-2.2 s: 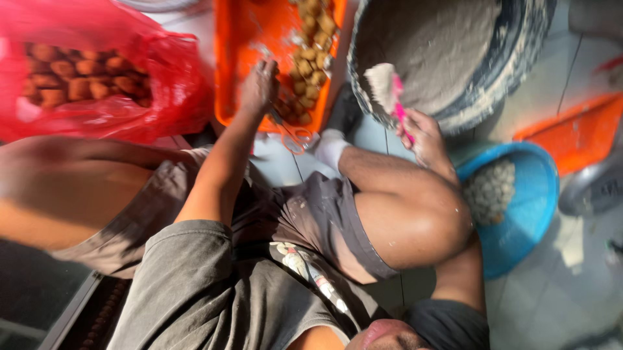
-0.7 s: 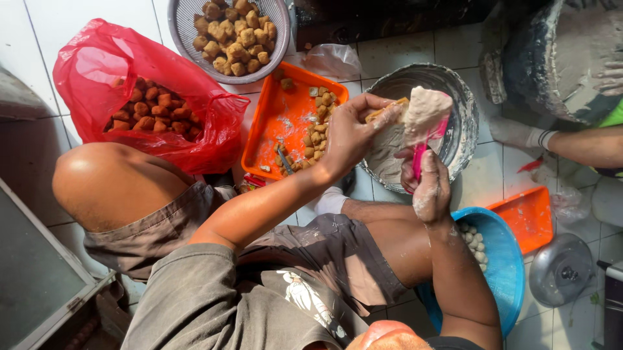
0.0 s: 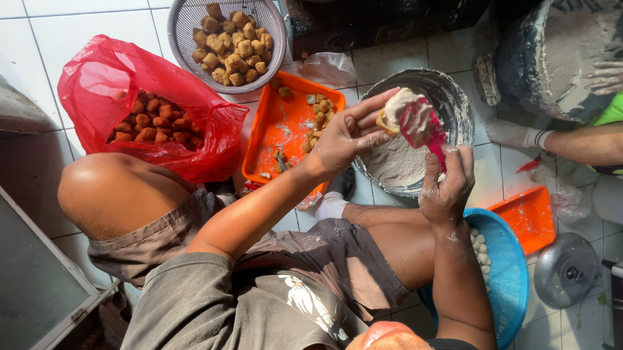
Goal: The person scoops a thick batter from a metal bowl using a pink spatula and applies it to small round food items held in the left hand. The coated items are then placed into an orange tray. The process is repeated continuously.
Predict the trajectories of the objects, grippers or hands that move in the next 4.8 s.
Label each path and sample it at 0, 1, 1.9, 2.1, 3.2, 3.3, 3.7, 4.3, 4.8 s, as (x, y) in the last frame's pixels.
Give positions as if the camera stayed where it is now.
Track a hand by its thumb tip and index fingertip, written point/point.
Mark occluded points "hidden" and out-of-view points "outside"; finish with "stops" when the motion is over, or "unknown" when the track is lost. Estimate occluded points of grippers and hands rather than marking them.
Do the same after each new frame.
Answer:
pink spatula: (434, 142) (452, 125) (373, 160) (361, 172) (447, 133) (454, 140) (463, 137) (471, 150) (469, 153)
fried tofu piece: (285, 92) (285, 92) hidden hidden (408, 142) (412, 148) (424, 156) (423, 152) (438, 139)
left hand: (387, 141)/(396, 91) (295, 7)/outside (284, 121)/(281, 97) (283, 117)/(282, 102) (417, 149)/(418, 135) (420, 154)/(420, 146) (421, 152)/(424, 152) (415, 149)/(413, 149) (418, 143)/(420, 145)
right hand: (430, 153)/(438, 147) (450, 148)/(433, 146) (379, 169)/(377, 166) (369, 178)/(365, 174) (413, 156)/(424, 146) (413, 160)/(431, 144) (442, 148)/(442, 147) (455, 156)/(451, 151) (457, 159)/(444, 159)

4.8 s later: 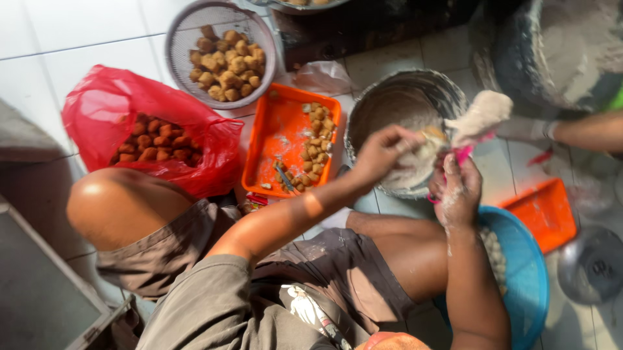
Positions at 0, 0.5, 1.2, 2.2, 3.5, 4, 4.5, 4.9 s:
pink spatula: (465, 149) (446, 150) (473, 146) (512, 154) (379, 184) (421, 159) (435, 132) (406, 134)
fried tofu piece: (433, 137) (436, 124) (389, 85) hidden hidden hidden hidden hidden
fried tofu piece: (274, 94) (274, 94) (274, 94) (274, 94) hidden hidden (393, 141) (377, 151)
left hand: (413, 143)/(416, 145) (423, 144)/(419, 136) (392, 98)/(393, 90) (275, 160)/(272, 142) unknown
right hand: (454, 157)/(441, 157) (448, 160)/(429, 155) (471, 158)/(473, 160) (519, 161)/(495, 167) (390, 191)/(385, 188) (422, 171)/(419, 168) (409, 139)/(414, 138) (389, 145)/(392, 143)

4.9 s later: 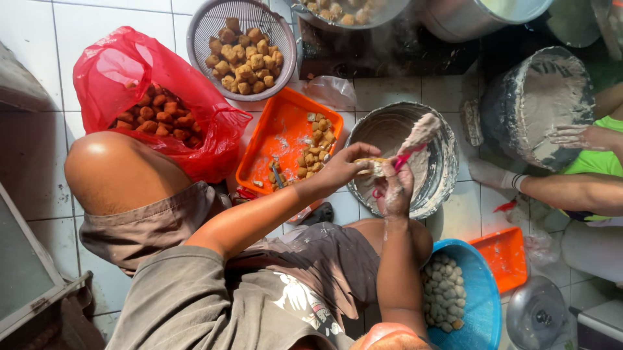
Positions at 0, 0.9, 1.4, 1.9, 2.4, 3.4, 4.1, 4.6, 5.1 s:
pink spatula: (404, 156) (381, 161) (392, 163) (388, 165) (404, 170) (386, 179) (395, 178) (389, 179) (381, 172)
fried tofu piece: (376, 166) (376, 145) (372, 142) (338, 36) hidden hidden hidden hidden hidden
left hand: (370, 164)/(377, 155) (376, 153)/(378, 126) (372, 152)/(371, 122) (335, 46)/(317, 32) (266, 157)/(266, 136) (276, 175)/(277, 169) (308, 171)/(306, 159) (345, 172)/(344, 162) (356, 185)/(355, 179)
right hand: (387, 163)/(390, 162) (382, 173)/(369, 170) (386, 173)/(391, 170) (387, 177)/(383, 172) (402, 178)/(391, 176) (391, 192)/(384, 186) (388, 192)/(388, 185) (371, 184)/(373, 186) (354, 184)/(364, 179)

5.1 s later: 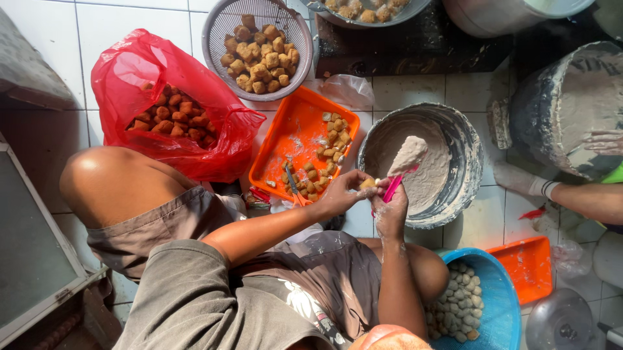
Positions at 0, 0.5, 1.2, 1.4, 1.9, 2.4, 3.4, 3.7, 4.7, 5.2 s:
pink spatula: (398, 177) (399, 177) (412, 180) (405, 179) (387, 179) (403, 182) (396, 172) (399, 176) (392, 196) (421, 195)
fried tofu piece: (367, 185) (375, 186) (377, 186) (376, 187) (378, 154) (382, 164) (328, 142) hidden hidden hidden
left hand: (372, 189)/(370, 183) (368, 184)/(371, 186) (369, 187)/(375, 182) (369, 185)/(373, 184) (375, 161)/(374, 154) (376, 176)/(384, 152) (334, 130)/(333, 137) (327, 34)/(322, 17) (270, 185)/(273, 177) (288, 179)/(283, 174)
right hand: (369, 189)/(380, 183) (371, 192)/(382, 185) (385, 189)/(392, 184) (381, 188)/(387, 183) (387, 189)/(371, 186) (398, 191)/(400, 185) (393, 188)/(381, 186) (398, 187)/(385, 185) (396, 203)/(391, 197) (418, 206)/(417, 200)

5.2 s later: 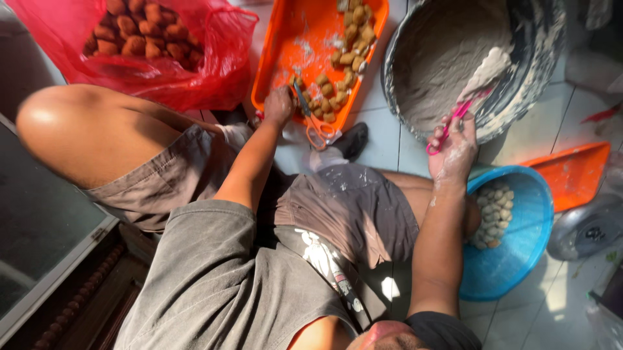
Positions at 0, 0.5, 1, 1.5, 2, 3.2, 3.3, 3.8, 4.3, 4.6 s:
pink spatula: (465, 103) (444, 96) (458, 101) (433, 91) (449, 103) (455, 76) (433, 89) (404, 103) (436, 86) (457, 89)
fried tofu piece: hidden (368, 78) (412, 78) (422, 77) (419, 72) hidden hidden hidden hidden hidden
left hand: (299, 90)/(292, 85) (368, 81)/(357, 74) (404, 80)/(399, 70) (417, 96)/(422, 56) (417, 85)/(426, 56) (311, 86)/(308, 75) (311, 88)/(309, 79) (326, 97)/(338, 65) (365, 69)/(361, 58) (427, 94)/(411, 99)
right hand: (458, 118)/(458, 110) (417, 108)/(423, 107) (441, 108)/(431, 112) (434, 108)/(421, 103) (443, 116)/(451, 112) (447, 89)/(447, 79) (434, 95)/(435, 88) (413, 110)/(410, 101) (424, 102)/(423, 104) (420, 101)/(427, 98)

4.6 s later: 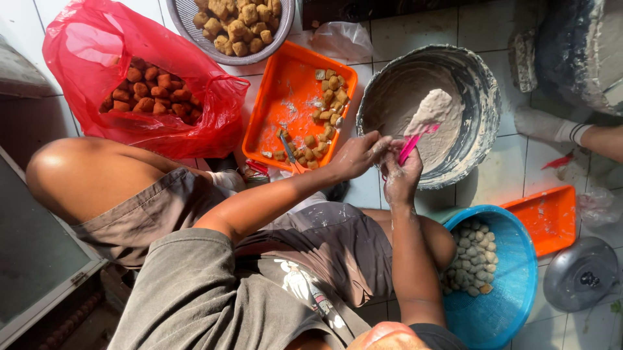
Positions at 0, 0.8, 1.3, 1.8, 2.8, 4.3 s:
pink spatula: (415, 138) (393, 142) (397, 134) (405, 131) (412, 128) (404, 148)
fried tofu piece: (339, 120) (365, 108) (372, 111) (380, 110) outside hidden
left hand: (390, 142)/(379, 148) (365, 107)/(361, 115) (373, 109)/(371, 105) (378, 113)/(381, 104) outside (294, 146)/(306, 134)
right hand: (385, 149)/(391, 146) (390, 152)/(374, 155) (398, 150)/(394, 143) (402, 146)/(407, 139) (409, 144)/(408, 138) (403, 164)/(398, 158)

